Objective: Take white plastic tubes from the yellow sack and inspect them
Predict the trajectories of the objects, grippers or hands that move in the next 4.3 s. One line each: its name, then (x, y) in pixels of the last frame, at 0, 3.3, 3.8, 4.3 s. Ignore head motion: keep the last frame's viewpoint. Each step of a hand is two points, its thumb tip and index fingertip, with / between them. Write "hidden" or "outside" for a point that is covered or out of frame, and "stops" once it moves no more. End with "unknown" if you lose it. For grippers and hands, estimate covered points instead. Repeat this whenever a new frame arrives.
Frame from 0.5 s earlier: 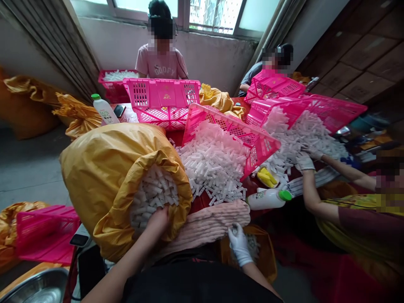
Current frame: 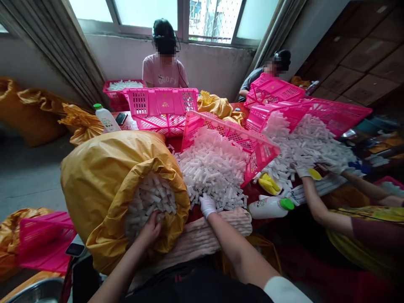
white plastic tube: hidden (189, 227) (196, 243) hidden
left hand: (159, 220)/(162, 212) (188, 232)/(195, 233) (194, 242)/(195, 248) (167, 216)/(169, 211)

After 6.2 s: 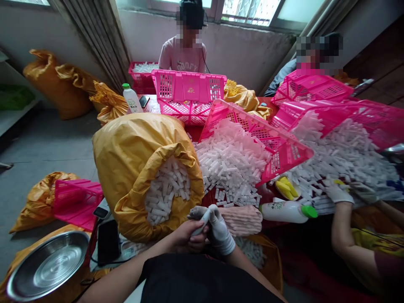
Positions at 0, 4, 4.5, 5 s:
left hand: (205, 218)/(205, 231) (173, 210)/(176, 209) (204, 217)/(203, 218) (208, 214)/(206, 218)

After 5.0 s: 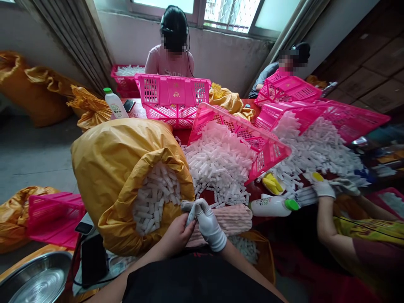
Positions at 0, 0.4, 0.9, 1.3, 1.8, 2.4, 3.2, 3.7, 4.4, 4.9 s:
white plastic tube: hidden hidden hidden hidden (182, 219) (195, 216) hidden hidden hidden hidden
white plastic tube: hidden hidden hidden hidden hidden hidden hidden (178, 212) (194, 220) (197, 225)
left hand: (197, 219)/(196, 224) (196, 224)/(195, 225) (173, 213)/(176, 213) (169, 210)/(171, 207) (180, 225)/(184, 214) (194, 220)/(199, 220) (168, 198)/(171, 198) (180, 216)/(180, 203) (194, 216)/(198, 227) (198, 218)/(197, 235)

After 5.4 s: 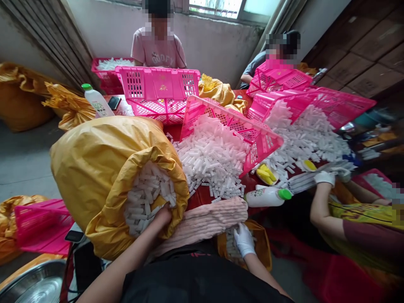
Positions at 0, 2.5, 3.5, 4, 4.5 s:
white plastic tube: hidden (165, 207) (191, 213) (198, 215) hidden
left hand: (170, 210)/(172, 203) (168, 209)/(168, 204) (191, 218)/(190, 211) (200, 219)/(202, 218) (174, 206)/(173, 205)
right hand: (227, 218)/(224, 214) (192, 192)/(191, 193) (195, 203)/(194, 209) (200, 206)/(202, 212) (213, 205)/(210, 203)

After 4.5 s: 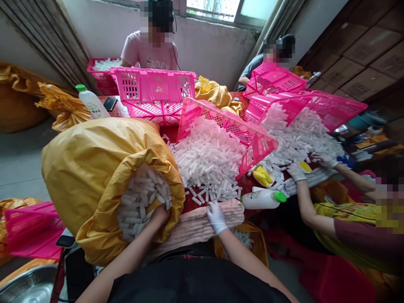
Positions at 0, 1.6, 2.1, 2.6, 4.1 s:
left hand: (169, 209)/(168, 207) (189, 222)/(190, 229) (163, 205)/(168, 199) (173, 218)/(176, 213) (164, 207)/(164, 204)
right hand: (208, 208)/(206, 206) (194, 216)/(195, 220) (219, 210)/(216, 208) (188, 196)/(191, 188) unknown

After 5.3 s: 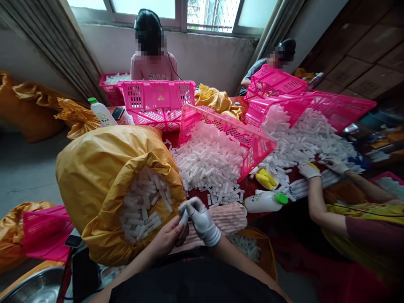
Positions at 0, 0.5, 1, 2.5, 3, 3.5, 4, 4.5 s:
white plastic tube: hidden hidden hidden (174, 245) (171, 240) (173, 253) (167, 220) (174, 217)
short white plastic cap: hidden hidden hidden hidden hidden hidden (189, 198) (182, 214)
right hand: (190, 203)/(188, 208) (192, 212)/(182, 214) (224, 224)/(227, 223) (185, 197)/(183, 200) unknown

